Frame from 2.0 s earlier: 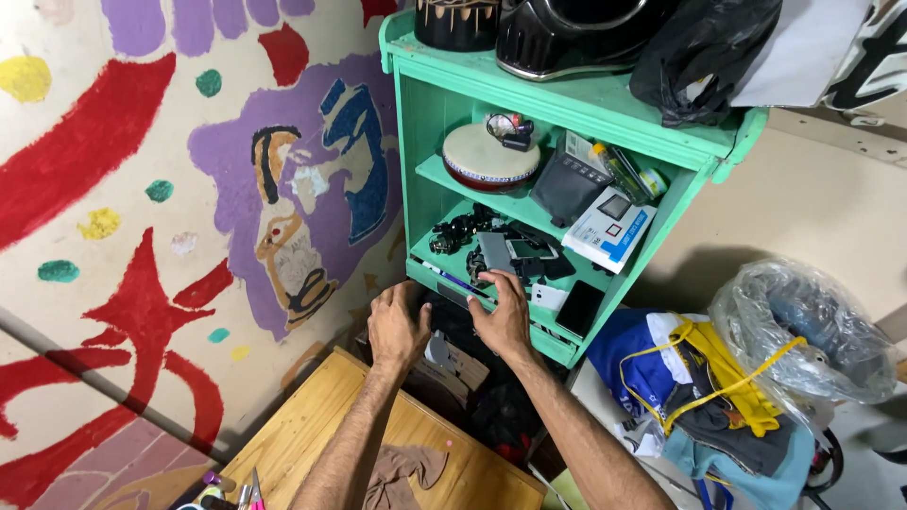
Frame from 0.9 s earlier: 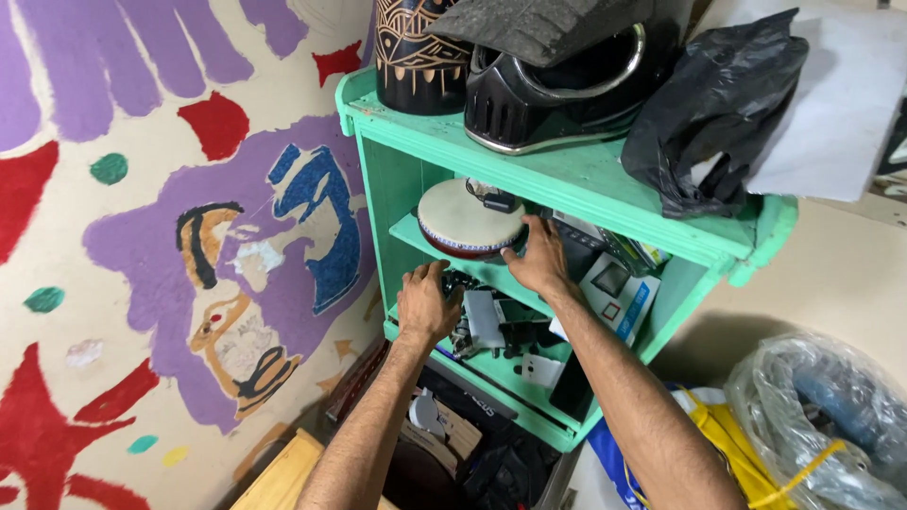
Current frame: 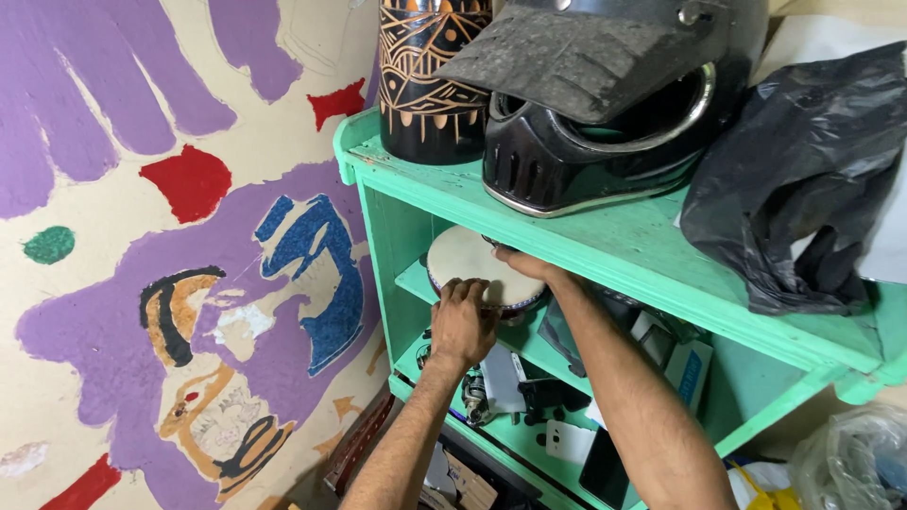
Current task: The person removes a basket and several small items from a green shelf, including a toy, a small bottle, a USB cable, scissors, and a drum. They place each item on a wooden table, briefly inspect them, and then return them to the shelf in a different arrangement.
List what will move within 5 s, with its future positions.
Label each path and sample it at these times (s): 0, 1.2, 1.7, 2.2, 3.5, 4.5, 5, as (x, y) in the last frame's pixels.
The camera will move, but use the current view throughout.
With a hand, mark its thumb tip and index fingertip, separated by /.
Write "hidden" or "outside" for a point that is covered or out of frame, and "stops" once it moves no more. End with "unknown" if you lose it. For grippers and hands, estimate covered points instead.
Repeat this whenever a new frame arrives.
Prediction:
black power adapter with cord: (493, 245) (499, 255) (515, 267) (519, 274) (481, 351) outside outside
small black ring-shaped part: hidden hidden hidden hidden (503, 350) outside outside
left hand: (495, 316)/(486, 286) (483, 312)/(480, 298) (480, 320)/(482, 298) (485, 339)/(487, 300) (472, 365)/(476, 357) outside outside
right hand: (492, 243)/(519, 240) (492, 264)/(506, 250) (506, 286)/(525, 251) (514, 290)/(521, 254) (484, 369)/(484, 329) outside outside

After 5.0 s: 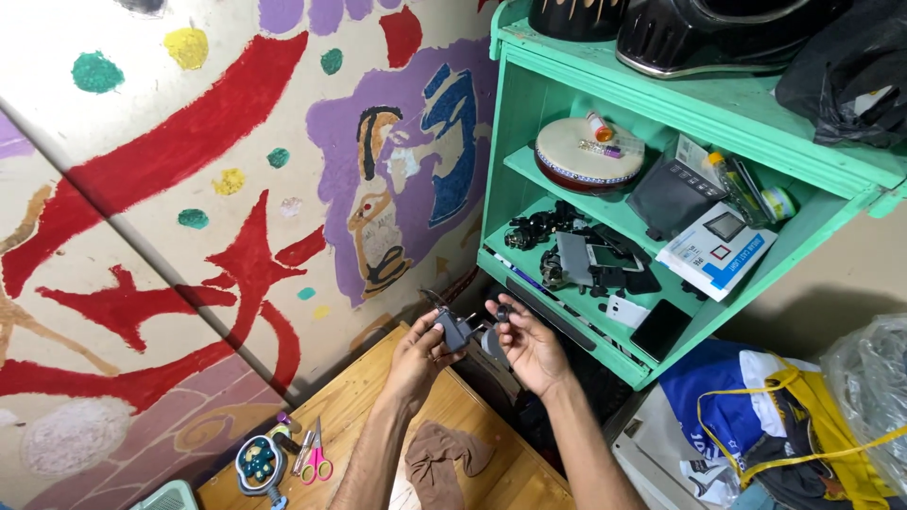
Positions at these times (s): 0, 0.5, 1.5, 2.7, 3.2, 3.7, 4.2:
black power adapter with cord: (453, 330) (442, 333) (392, 363) (306, 403) (310, 418) (341, 413) (349, 417)
small black ring-shaped part: (502, 313) (505, 339) (453, 346) (357, 364) (330, 389) (356, 400) (363, 400)
left hand: (440, 328)/(444, 311) (427, 329)/(435, 312) (383, 362)/(385, 340) (300, 403)/(301, 386) (308, 420)/(301, 413) (342, 412)/(332, 413) (351, 425)/(341, 425)
right hand: (513, 316)/(503, 296) (521, 336)/(495, 320) (467, 333)/(445, 338) (356, 383)/(365, 349) (332, 401)/(338, 382) (364, 411)/(364, 393) (370, 409)/(367, 395)

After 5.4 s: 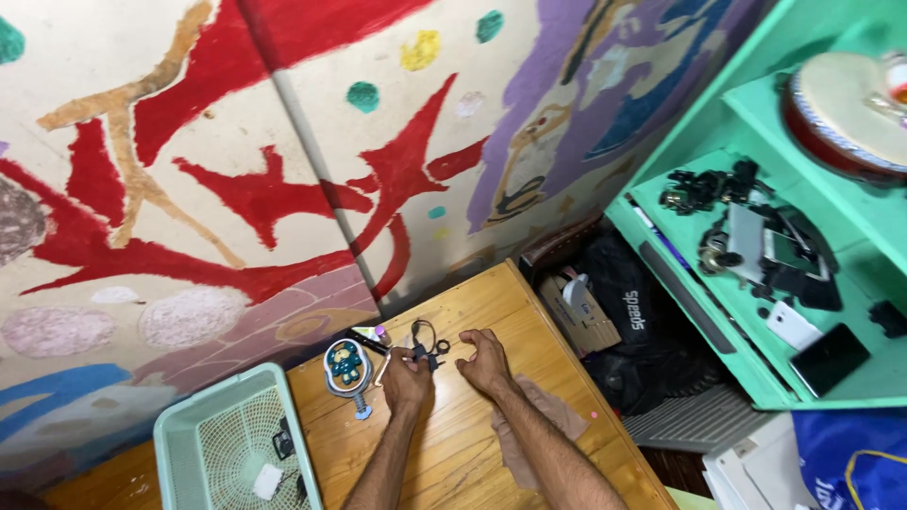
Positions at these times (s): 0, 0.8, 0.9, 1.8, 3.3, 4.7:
black power adapter with cord: (424, 356) (415, 381) stops
small clear bottle with purple cap: (890, 108) (890, 108) (890, 108) (890, 108) (890, 108) (855, 122)
left hand: (424, 359)/(414, 357) (489, 368)/(477, 358) (502, 367)/(488, 355) (691, 312)/(674, 288) (843, 178)/(843, 134) (816, 135)/(822, 116)
right hand: (459, 363)/(461, 337) (547, 389)/(557, 359) (562, 389)/(573, 359) (762, 354)/(788, 326) outside (883, 172)/(869, 182)

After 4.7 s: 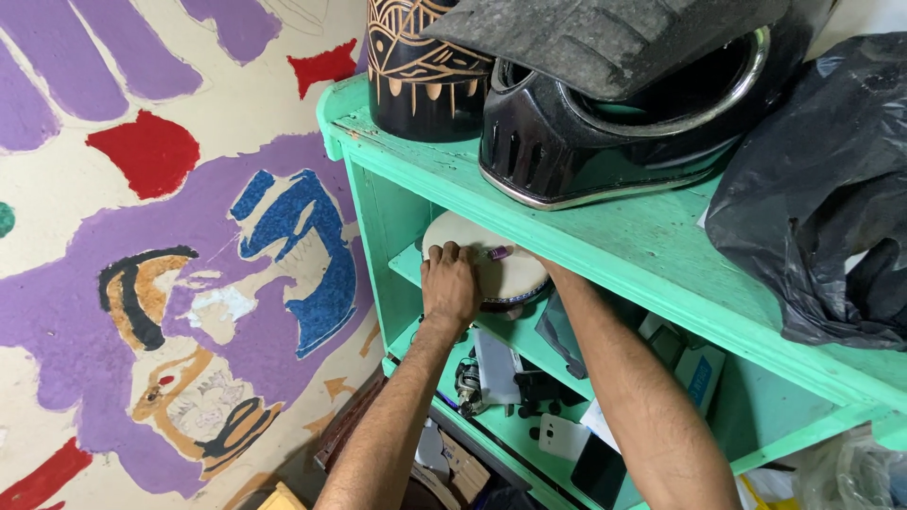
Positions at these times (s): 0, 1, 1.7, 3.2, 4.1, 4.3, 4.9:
small clear bottle with purple cap: (495, 254) (455, 275) (380, 345) outside outside outside outside
white tube with orange cap: hidden (524, 246) (488, 307) outside outside outside outside
small clear box with yellow label: hidden hidden (465, 313) outside outside outside outside
left hand: (468, 277)/(469, 257) (440, 297)/(434, 283) (370, 368)/(367, 354) outside outside outside outside
right hand: (552, 274)/(560, 276) (512, 253)/(535, 242) (459, 337)/(488, 312) outside outside outside outside

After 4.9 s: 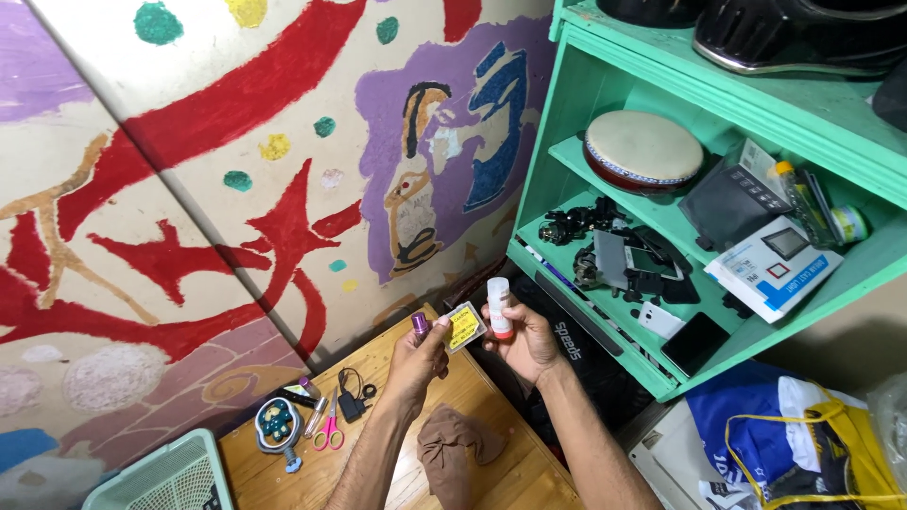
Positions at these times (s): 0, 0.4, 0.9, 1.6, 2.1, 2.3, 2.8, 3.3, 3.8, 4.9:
small clear bottle with purple cap: (421, 327) (385, 333) (324, 351) (319, 352) (335, 353) (339, 357) (346, 361) (359, 365) (377, 354) (380, 349)
white tube with orange cap: (499, 307) (470, 309) (413, 314) (384, 324) (393, 332) (397, 335) (397, 336) (388, 342) stops
small clear box with yellow label: (462, 326) (428, 330) (366, 343) (353, 347) (365, 352) (369, 356) (376, 357) (388, 360) (416, 344) (413, 330)
left hand: (447, 321)/(446, 333) (416, 326)/(416, 339) (363, 340)/(365, 354) (353, 349)/(353, 365) (366, 354)/(365, 370) (370, 361)/(369, 376) (375, 363)/(375, 377) (386, 366)/(386, 380) (394, 366)/(391, 370) (392, 363)/(386, 354)
right hand: (505, 310)/(490, 297) (473, 314)/(464, 299) (412, 319)/(414, 308) (381, 341)/(391, 325) (393, 348)/(393, 333) (397, 351)/(396, 335) (398, 353)/(397, 336) (402, 363)/(401, 362) (431, 349)/(435, 347) (425, 348)/(432, 341)

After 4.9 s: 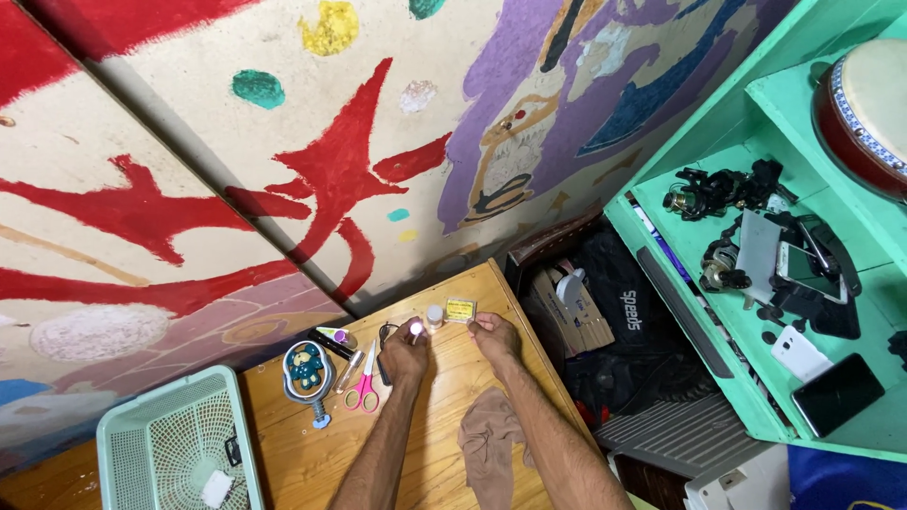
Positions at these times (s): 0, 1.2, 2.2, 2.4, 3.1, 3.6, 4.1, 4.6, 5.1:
small clear box with yellow label: (459, 309) (450, 325) stops
small red drum with cream skin: (864, 116) (864, 116) (864, 116) (864, 116) (864, 116) (831, 153) (811, 151) (839, 144) (803, 197)
left hand: (424, 335)/(418, 320) (400, 339)/(390, 326) (568, 299)/(558, 276) (645, 290)/(624, 259) (868, 193)/(806, 160) (866, 163)/(796, 137) (843, 155)/(772, 141) (898, 159)/(824, 124) (819, 245)/(737, 208)
right hand: (466, 324)/(474, 315) (492, 345)/(505, 337) (724, 370)/(756, 348) (814, 334)/(860, 313) outside outside/(901, 175) (876, 147)/(890, 138) outside outside

